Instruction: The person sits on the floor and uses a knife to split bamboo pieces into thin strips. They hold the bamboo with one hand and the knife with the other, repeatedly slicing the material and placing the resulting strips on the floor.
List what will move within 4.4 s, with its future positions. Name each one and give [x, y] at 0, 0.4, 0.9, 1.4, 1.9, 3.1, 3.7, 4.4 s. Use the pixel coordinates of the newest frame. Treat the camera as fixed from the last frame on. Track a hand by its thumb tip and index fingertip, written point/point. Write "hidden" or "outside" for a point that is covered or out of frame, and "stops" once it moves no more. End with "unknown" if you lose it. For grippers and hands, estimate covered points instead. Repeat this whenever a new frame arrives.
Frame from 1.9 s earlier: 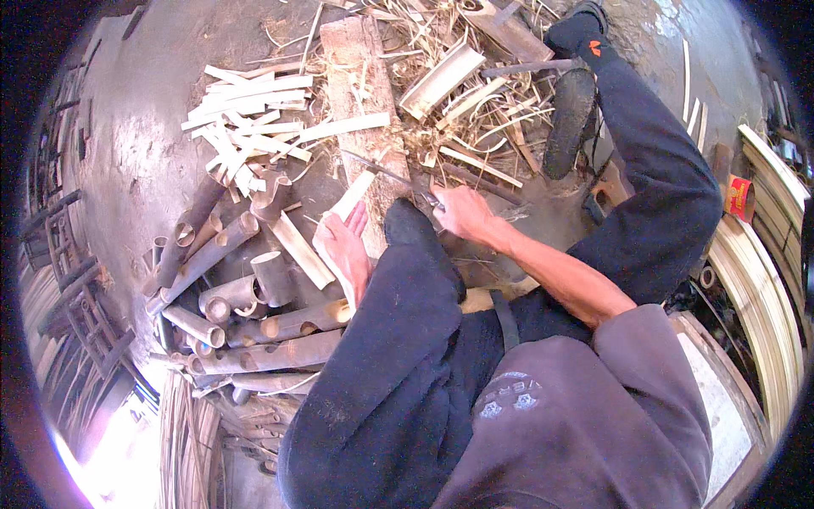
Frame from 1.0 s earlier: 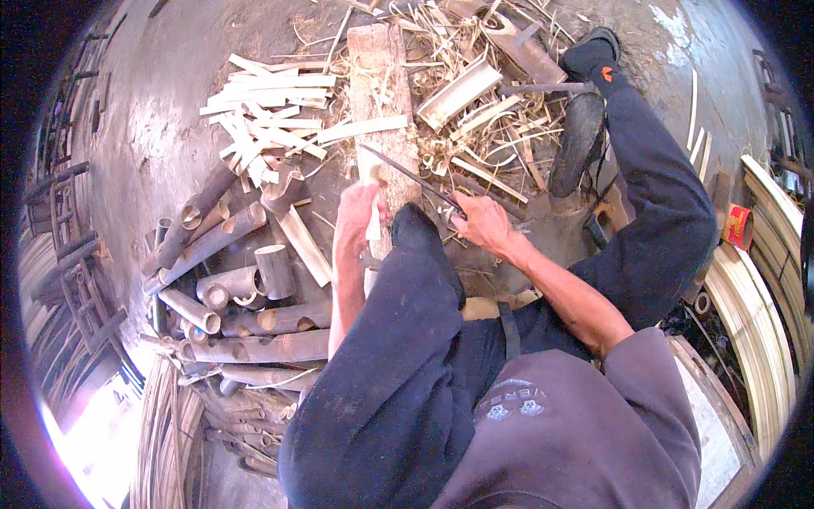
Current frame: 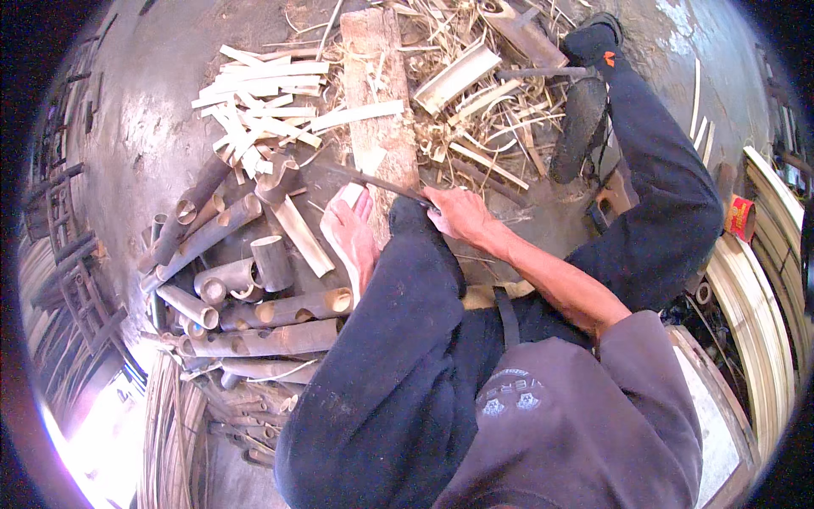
long knife with dark handle: [388, 187] [395, 188] [406, 171] [407, 185] [415, 166] [448, 141] [438, 145] [382, 189]
thin pale bamboo strip: [357, 113] [357, 113] [357, 113] [357, 113] [357, 113] [376, 116] [359, 153] [347, 176]
right hand: [425, 221]/[424, 206] [429, 213]/[430, 198] [437, 206]/[435, 195] [437, 203]/[440, 193] [447, 200]/[451, 194] [467, 185]/[468, 174] [462, 194]/[462, 177] [429, 217]/[431, 202]

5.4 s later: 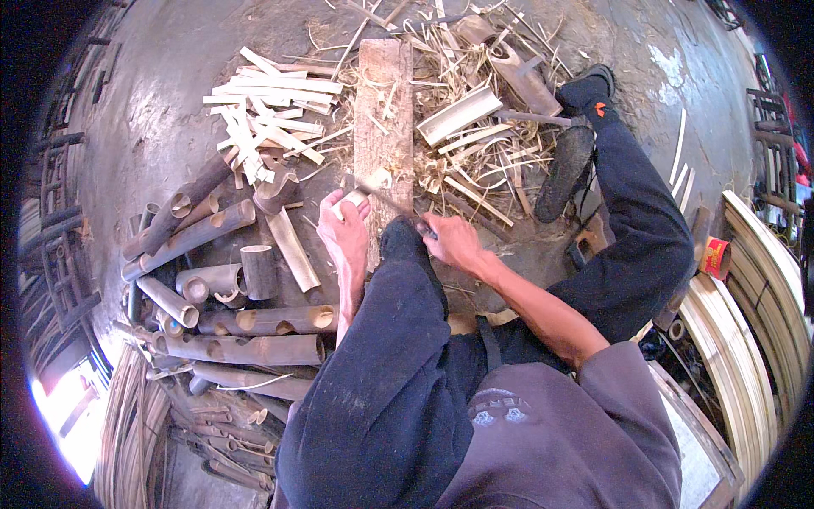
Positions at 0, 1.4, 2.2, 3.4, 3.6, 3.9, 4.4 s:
long knife with dark handle: [397, 207] [446, 163] [455, 218] [416, 152] [391, 152] [380, 155] [375, 156]
short split bamboo piece with dark skin: [459, 116] [459, 116] [469, 111] [370, 164] [371, 164] [379, 175] [382, 177]
left hand: [341, 205]/[338, 193] [390, 232]/[390, 220] [454, 119]/[450, 106] [373, 168]/[360, 158] [384, 167]/[374, 160] [388, 172]/[382, 163] [391, 175]/[385, 163]
right hand: [426, 235]/[430, 226] [451, 179]/[450, 168] [478, 262]/[478, 255] [451, 212]/[446, 188] [427, 205]/[419, 192] [408, 197]/[404, 189] [405, 198]/[413, 195]

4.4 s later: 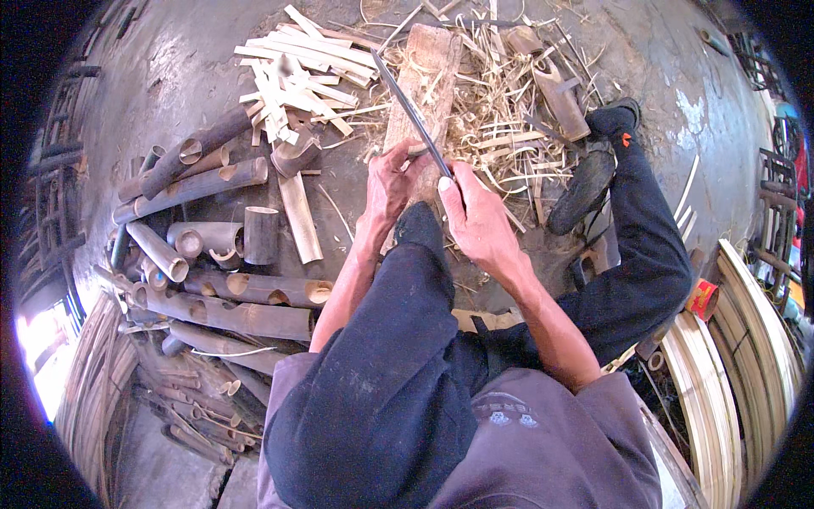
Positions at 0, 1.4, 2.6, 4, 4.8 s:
long knife with dark handle: [424, 134] [420, 119] [422, 170] [438, 110] [438, 132]
short split bamboo piece with dark skin: [416, 158] [418, 150] [403, 164] [402, 174] [413, 168]
left hand: [426, 158]/[423, 145] [412, 172]/[395, 149] [396, 169]/[410, 178] [438, 182]/[437, 163] [418, 202]/[421, 205]
right hand: [447, 181]/[452, 180] [441, 169]/[451, 164] [465, 204]/[472, 186] [450, 156]/[459, 155] [482, 166]/[495, 161]

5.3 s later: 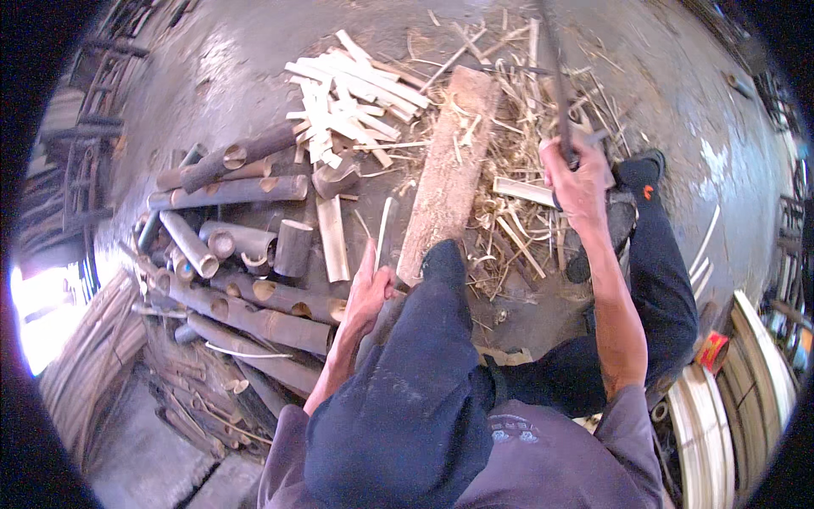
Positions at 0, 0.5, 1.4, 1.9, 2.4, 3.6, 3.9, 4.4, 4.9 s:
long knife with dark handle: [560, 102] [504, 136] [538, 122] [482, 169] [488, 144] [447, 207] [594, 157] [510, 208] [485, 194]
short split bamboo piece with dark skin: [384, 239] [374, 234] [438, 223] [445, 203] [428, 232] [470, 187] [376, 182] [409, 172] [448, 201]
left hand: [388, 270]/[373, 241] [386, 265]/[378, 260] [437, 277]/[443, 257] [446, 250]/[446, 224] [453, 212]/[450, 190] [458, 238]/[459, 228] [391, 236]/[403, 205] [417, 169]/[407, 157] [465, 206]/[461, 199]
right hand: [544, 145]/[547, 155] [489, 180]/[494, 179] [539, 172]/[544, 167] [511, 196]/[522, 192] [486, 203]/[489, 203] [504, 224]/[511, 211] [584, 186]/[589, 192] [508, 253]/[511, 246] [500, 225]/[488, 205]

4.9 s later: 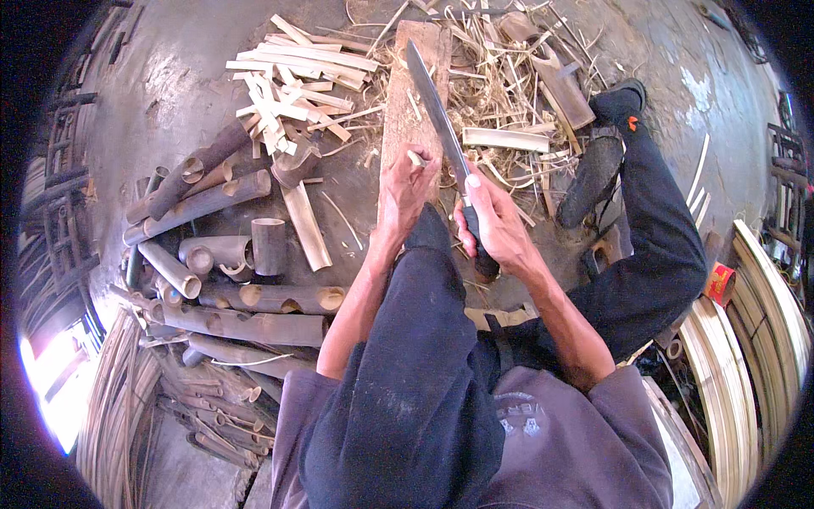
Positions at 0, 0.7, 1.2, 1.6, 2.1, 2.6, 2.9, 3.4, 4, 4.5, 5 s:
long knife with dark handle: [450, 146] [442, 155] [434, 145] [432, 141] [444, 137] [436, 137] [438, 131] [434, 133] [396, 165] [440, 172] [438, 149]
short split bamboo piece with dark skin: [415, 162] [430, 169] [435, 163] [437, 165] [444, 157] [440, 162] [441, 156] [435, 159] [418, 178] [425, 164] [418, 176]
left hand: [434, 164]/[429, 157] [440, 175]/[439, 149] [440, 172]/[437, 152] [442, 166]/[437, 148] [450, 163]/[446, 149] [445, 165]/[443, 148] [444, 164]/[442, 144] [429, 180]/[415, 164] [395, 178]/[405, 187] [387, 182]/[396, 187] [380, 173]/[389, 177]
right hand: [473, 178]/[457, 158] [464, 179]/[446, 194] [456, 190]/[445, 167] [459, 191]/[449, 165] [469, 190]/[457, 165] [461, 191]/[451, 166] [462, 186]/[454, 164] [461, 189]/[463, 159] [433, 209]/[439, 187] [458, 197]/[461, 219] [456, 213]/[454, 220]

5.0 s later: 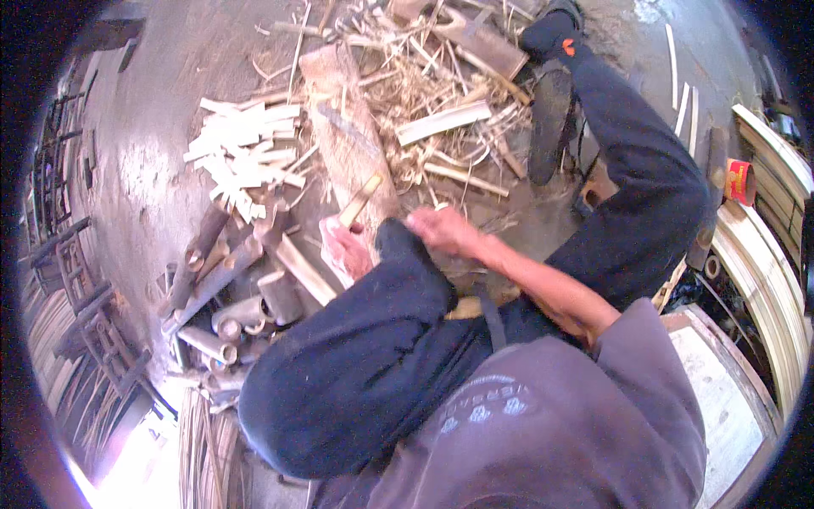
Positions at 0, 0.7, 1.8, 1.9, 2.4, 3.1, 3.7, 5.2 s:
long knife with dark handle: [375, 165] [414, 115] [354, 177] [353, 179] [355, 181] [337, 170] [333, 171] [391, 143]
short split bamboo piece with dark skin: [359, 204] [339, 190] [368, 180] [367, 179] [369, 179] [361, 177] [351, 232] hidden
left hand: [321, 219]/[336, 215] [331, 191]/[317, 175] [375, 187]/[361, 168] [375, 186]/[362, 168] [376, 186]/[363, 169] [372, 183]/[359, 165] [361, 219]/[333, 206] [394, 119]/[382, 120]
right hand: [414, 219]/[420, 222] [437, 157]/[431, 162] [377, 194]/[384, 215] [377, 191]/[389, 219] [377, 193]/[386, 218] [373, 205]/[361, 182] [375, 203]/[365, 180] [403, 164]/[400, 162]

